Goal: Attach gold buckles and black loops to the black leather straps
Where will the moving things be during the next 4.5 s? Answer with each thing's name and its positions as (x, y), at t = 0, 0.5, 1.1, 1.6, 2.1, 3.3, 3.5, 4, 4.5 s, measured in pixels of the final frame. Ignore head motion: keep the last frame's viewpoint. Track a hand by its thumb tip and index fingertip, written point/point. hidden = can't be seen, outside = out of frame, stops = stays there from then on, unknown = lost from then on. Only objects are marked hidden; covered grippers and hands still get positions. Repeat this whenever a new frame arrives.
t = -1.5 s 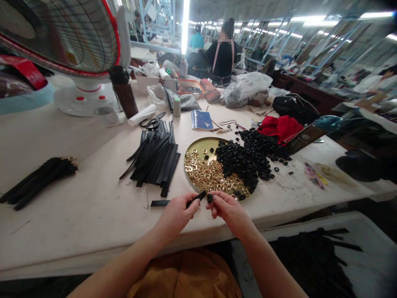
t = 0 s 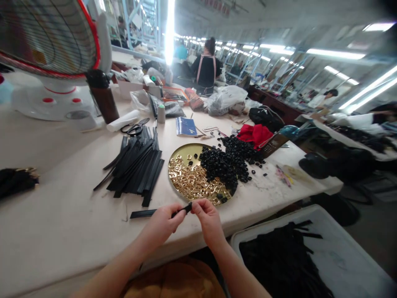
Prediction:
black leather strap with gold buckle: (180, 212) (184, 212) (180, 224) (179, 236) (181, 234) (172, 243) (175, 240) (169, 258) (177, 247)
small black loop: (189, 207) (188, 208) (188, 221) hidden hidden hidden hidden hidden hidden
left hand: (187, 211)/(184, 221) (189, 213)/(190, 218) (182, 226)/(181, 214) (183, 239)/(183, 220) (182, 239)/(180, 241) (178, 250)/(179, 257) (181, 246)/(182, 250) (183, 253)/(184, 257) (180, 249)/(186, 248)
right hand: (193, 204)/(193, 206) (193, 208)/(192, 206) (198, 215)/(187, 219) (183, 235)/(181, 233) (189, 226)/(187, 232) (185, 233)/(186, 230) (186, 233)/(186, 231) (185, 246)/(182, 250) (186, 241)/(182, 244)

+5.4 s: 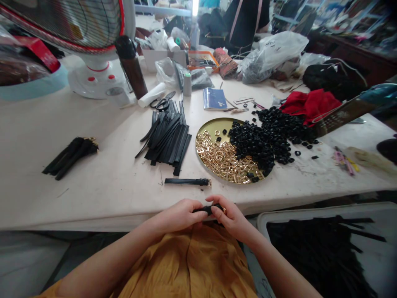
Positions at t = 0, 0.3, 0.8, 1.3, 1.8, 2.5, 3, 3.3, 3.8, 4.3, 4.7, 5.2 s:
black leather strap with gold buckle: (203, 210) (204, 208) (206, 214) (198, 201) (189, 185) (177, 183) stops
black leather strap: hidden hidden hidden hidden hidden (177, 162) (186, 186) (204, 198) (190, 209) (207, 191) (204, 198) (206, 187)
small black loop: hidden hidden hidden hidden hidden hidden hidden hidden (248, 172) (223, 181) (215, 194) hidden
left hand: (209, 214)/(204, 224) (206, 211)/(207, 219) (207, 207)/(202, 223) (200, 204)/(198, 214) (194, 170)/(191, 170) (176, 151)/(176, 152) (187, 187)/(186, 187) (202, 202)/(201, 196) (208, 193)/(212, 198) (210, 192)/(213, 200) (205, 198)/(204, 209) (209, 188)/(209, 194)
right hand: (212, 208)/(206, 202) (212, 206)/(205, 198) (214, 208)/(206, 200) (208, 197)/(205, 196) (206, 182)/(207, 186) (202, 184)/(205, 171) (211, 208)/(203, 200) (221, 196)/(219, 194) (251, 173)/(251, 173) (225, 180)/(223, 178) (217, 192)/(216, 189) (220, 186)/(221, 177)

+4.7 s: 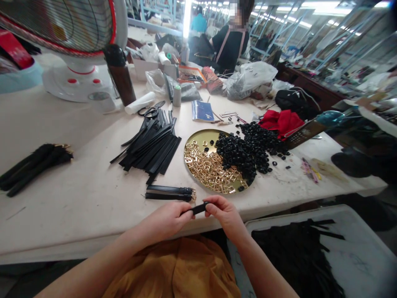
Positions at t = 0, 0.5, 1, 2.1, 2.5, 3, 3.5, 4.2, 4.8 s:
black leather strap: (194, 212) (196, 200) (195, 199) (193, 200) (192, 201) (196, 198) (195, 200) (194, 208) (196, 203)
gold buckle: hidden hidden hidden (219, 178) (218, 177) (204, 190) (198, 199) (195, 208) (193, 205)
left hand: (194, 212)/(193, 223) (198, 201)/(198, 206) (196, 200)/(192, 211) (195, 202)/(192, 212) (193, 203)/(191, 213) (198, 199)/(197, 208) (199, 202)/(195, 208) (197, 203)/(195, 213) (192, 204)/(190, 212)
right hand: (207, 204)/(205, 201) (210, 198)/(210, 189) (219, 177)/(218, 179) (220, 178)/(221, 177) (221, 177)/(219, 176) (206, 189)/(200, 184) (203, 195)/(197, 202) (201, 198)/(200, 204) (195, 205)/(197, 204)

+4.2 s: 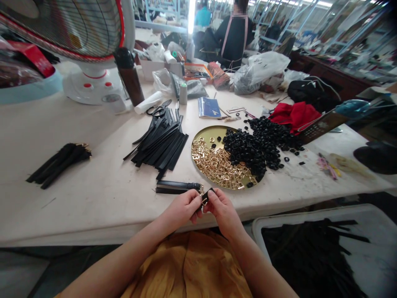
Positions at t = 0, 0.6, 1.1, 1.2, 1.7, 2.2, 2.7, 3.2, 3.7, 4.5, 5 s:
black leather strap: (202, 202) (203, 197) (203, 198) (202, 199) (201, 200) (201, 200) (200, 196) (201, 199) (199, 199) (200, 188) (198, 194)
gold buckle: (203, 202) (201, 199) (200, 198) (201, 199) (203, 199) (203, 198) hidden hidden hidden hidden (199, 194)
small black loop: hidden hidden hidden hidden hidden hidden hidden hidden (244, 164) (211, 184) (208, 190)
left hand: (204, 197)/(202, 207) (199, 198)/(198, 206) (203, 203)/(199, 206) (203, 203)/(199, 207) (204, 204)/(200, 207) (208, 203)/(197, 206) (205, 197)/(204, 201) (208, 200)/(205, 205) (206, 200)/(203, 207) (206, 189)/(204, 198) (201, 197)/(206, 192)
right hand: (209, 192)/(207, 198) (203, 198)/(205, 199) (204, 198)/(204, 199) (205, 198)/(203, 199) (206, 198)/(206, 200) (208, 199)/(208, 200) (249, 179)/(247, 178) (250, 176)/(249, 176) (246, 165)/(247, 164) (217, 182)/(215, 183) (209, 188)/(207, 190)

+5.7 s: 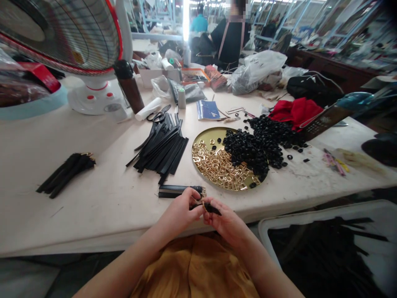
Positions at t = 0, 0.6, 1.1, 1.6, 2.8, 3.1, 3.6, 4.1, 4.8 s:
black leather strap with gold buckle: (172, 195) (172, 195) (172, 195) (172, 195) (172, 195) (172, 195) (172, 195) (172, 195) (189, 200)
black leather strap with gold buckle: (179, 189) (179, 189) (179, 189) (179, 189) (179, 189) (179, 189) (179, 189) (179, 189) (192, 192)
black leather strap: (200, 204) (199, 211) (199, 215) (200, 217) (199, 209) (197, 212) (198, 211) (203, 213) (192, 196)
gold buckle: (203, 204) (206, 212) (209, 220) (209, 222) (214, 204) (218, 202) (219, 206) (219, 212) hidden
left hand: (204, 206)/(201, 202) (204, 211)/(203, 212) (206, 217)/(205, 216) (208, 219)/(205, 218) (207, 213)/(209, 219) (202, 218)/(207, 216) (202, 218)/(204, 222) (206, 217)/(207, 223) (190, 196)/(191, 193)
right hand: (209, 204)/(205, 203) (211, 210)/(208, 211) (209, 218)/(210, 220) (210, 216)/(212, 222) (213, 204)/(213, 208) (210, 206)/(214, 206) (208, 207)/(211, 203) (208, 214)/(208, 210) (204, 193)/(201, 188)

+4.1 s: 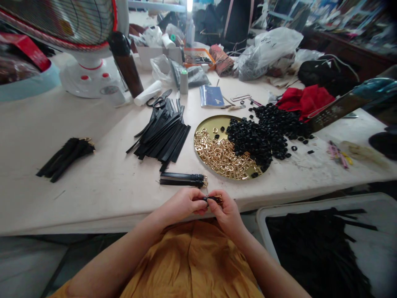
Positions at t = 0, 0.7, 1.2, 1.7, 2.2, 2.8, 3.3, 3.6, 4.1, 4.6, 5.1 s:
black leather strap with gold buckle: (181, 182) (194, 186) (83, 165) (36, 153) (64, 148) stops
black leather strap with gold buckle: (183, 176) (194, 180) (81, 157) (36, 146) (62, 143) stops
black leather strap: (205, 199) (194, 183) (86, 160) (36, 158) (68, 145) stops
black leather strap: hidden hidden hidden hidden (158, 130) (204, 181) (191, 202) (189, 203) (201, 178) (182, 190) (189, 193)
small black loop: hidden hidden hidden hidden hidden hidden hidden (238, 154) (220, 168) (211, 179) (212, 182)
left hand: (208, 204)/(208, 209) (191, 183)/(192, 181) (99, 165)/(94, 152) (93, 137)/(90, 129) (162, 125)/(160, 127) (207, 190)/(204, 189) (207, 186)/(213, 181) (205, 187)/(211, 182) (206, 177)/(205, 187) (206, 184)/(204, 191) (210, 186)/(209, 196)
right hand: (209, 201)/(209, 198) (205, 181)/(203, 177) (204, 184)/(203, 179) (199, 182)/(198, 179) (203, 181)/(199, 178) (218, 180)/(215, 185) (239, 154)/(234, 152) (239, 156)/(239, 156) (221, 167)/(220, 164) (211, 179)/(213, 178) (213, 183)/(213, 182)

